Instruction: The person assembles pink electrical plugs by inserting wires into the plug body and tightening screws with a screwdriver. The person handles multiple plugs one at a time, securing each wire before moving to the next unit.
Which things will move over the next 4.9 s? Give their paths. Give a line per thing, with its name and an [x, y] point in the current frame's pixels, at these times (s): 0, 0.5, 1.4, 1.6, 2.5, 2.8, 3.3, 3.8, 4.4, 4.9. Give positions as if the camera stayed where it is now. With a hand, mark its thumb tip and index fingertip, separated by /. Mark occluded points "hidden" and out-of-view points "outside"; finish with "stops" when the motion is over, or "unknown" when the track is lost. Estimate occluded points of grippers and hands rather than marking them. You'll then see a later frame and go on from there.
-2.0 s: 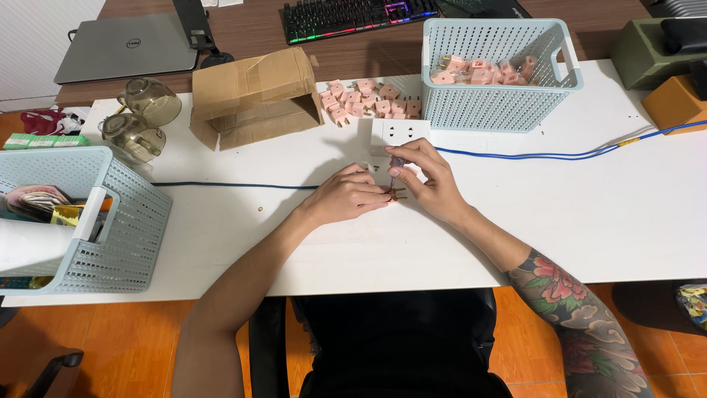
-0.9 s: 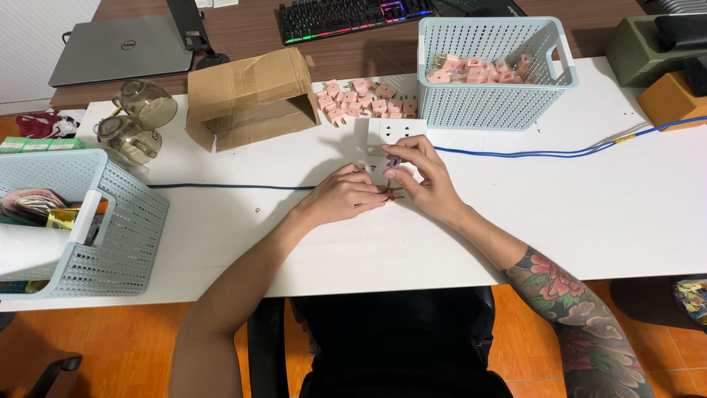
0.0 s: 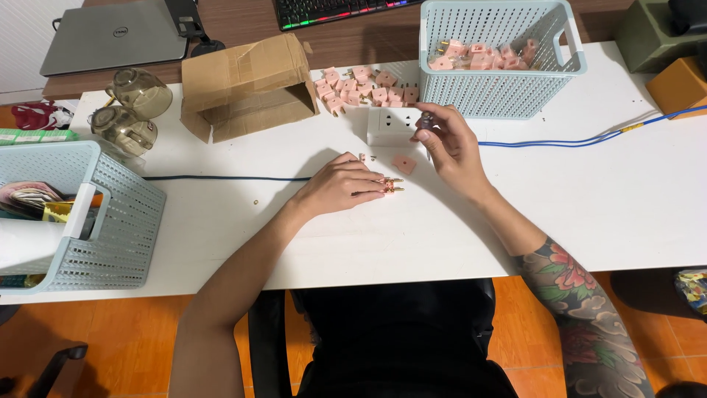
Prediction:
clear-handled screwdriver: [423, 125] [415, 136] [400, 157] [397, 158] [393, 165] [393, 169] [392, 171] [407, 159] [404, 181] [405, 183]
right hand: [422, 131]/[420, 104] [411, 139]/[415, 114] [394, 160]/[396, 133] [392, 164]/[393, 137] [392, 167]/[387, 147] [389, 172]/[383, 150] [395, 166]/[382, 150] [394, 176]/[391, 156] [390, 189]/[393, 183] [387, 191]/[390, 187]

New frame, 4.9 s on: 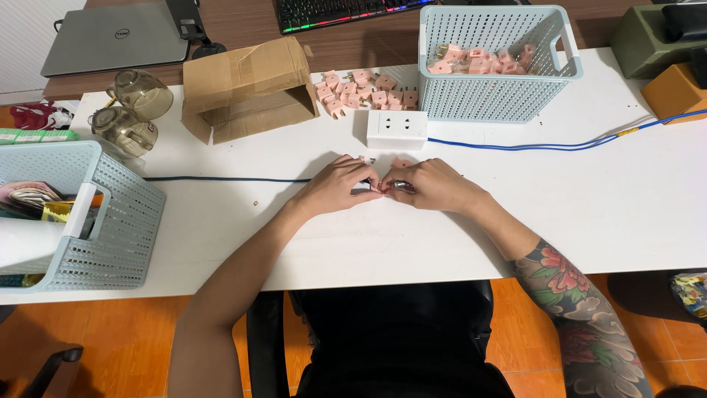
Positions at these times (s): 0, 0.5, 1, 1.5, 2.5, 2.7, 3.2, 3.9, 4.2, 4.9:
clear-handled screwdriver: [404, 185] [403, 182] [403, 183] [404, 185] [402, 182] [402, 183] [402, 182] [404, 182] [403, 183] [413, 170]
right hand: [387, 193]/[390, 189] [388, 192]/[395, 185] [388, 191]/[397, 188] [388, 193]/[392, 191] [388, 190]/[395, 185] [389, 191]/[394, 187] [388, 189]/[394, 186] [389, 189]/[396, 188] [388, 190]/[390, 187] [392, 188]/[396, 171]

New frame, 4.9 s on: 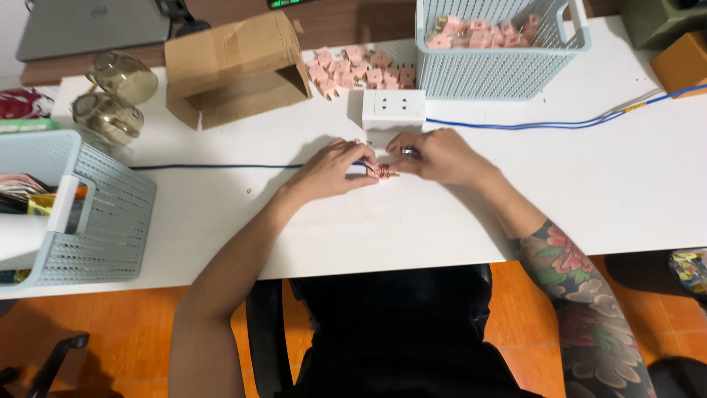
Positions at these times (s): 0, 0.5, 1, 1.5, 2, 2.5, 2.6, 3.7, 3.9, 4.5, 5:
left hand: [376, 183]/[372, 165] [368, 169]/[366, 162] [373, 181]/[371, 163] [372, 180]/[370, 161] [369, 170]/[369, 162] [369, 169]/[368, 160] [368, 169]/[368, 161] [373, 179]/[374, 167] stops

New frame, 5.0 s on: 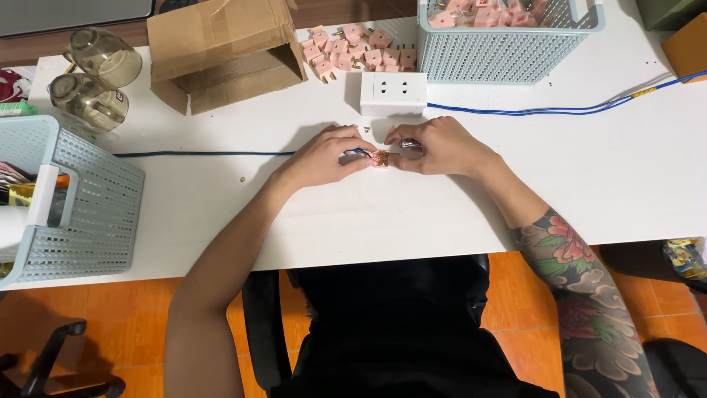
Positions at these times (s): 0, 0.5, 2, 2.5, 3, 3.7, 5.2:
clear-handled screwdriver: [411, 144] [404, 149] [417, 116] [423, 105] [428, 96] [426, 93] [408, 122]
left hand: [372, 165]/[374, 153] [367, 153]/[370, 153] [384, 158]/[385, 145] [385, 164]/[385, 149] [386, 168]/[384, 153] [388, 165]/[389, 149] [391, 170]/[385, 156]
right hand: [392, 161]/[393, 147] [387, 168]/[396, 152] [408, 121]/[394, 107] [408, 108]/[404, 76] [414, 101]/[419, 84] [417, 98]/[414, 78] [412, 120]/[409, 95]

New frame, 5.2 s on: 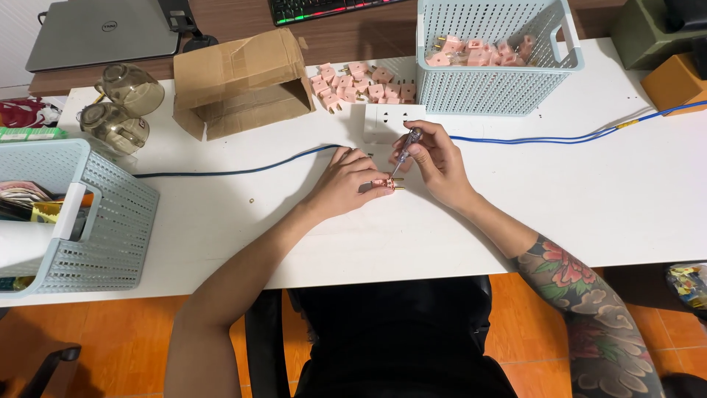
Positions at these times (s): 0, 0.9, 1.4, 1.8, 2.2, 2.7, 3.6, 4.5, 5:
clear-handled screwdriver: [405, 149] [404, 153] [401, 158] [389, 154] [395, 156] [393, 158] [394, 158] [417, 159] [403, 186]
pink plug cover: [402, 164] hidden hidden hidden hidden hidden hidden [396, 161] [376, 185]
left hand: [391, 193]/[385, 181] [390, 193]/[382, 180] [388, 192]/[382, 181] [389, 194]/[380, 183] [389, 193]/[378, 184] [389, 193]/[379, 185] [389, 194]/[380, 184] [357, 157]/[363, 145] [358, 159]/[365, 148]
right hand: [409, 147]/[406, 125] [408, 151]/[401, 131] [400, 160]/[399, 138] [392, 147]/[379, 131] [394, 152]/[385, 132] [390, 159]/[388, 137] [389, 161]/[388, 136] [396, 173]/[400, 156] [383, 196]/[380, 178]

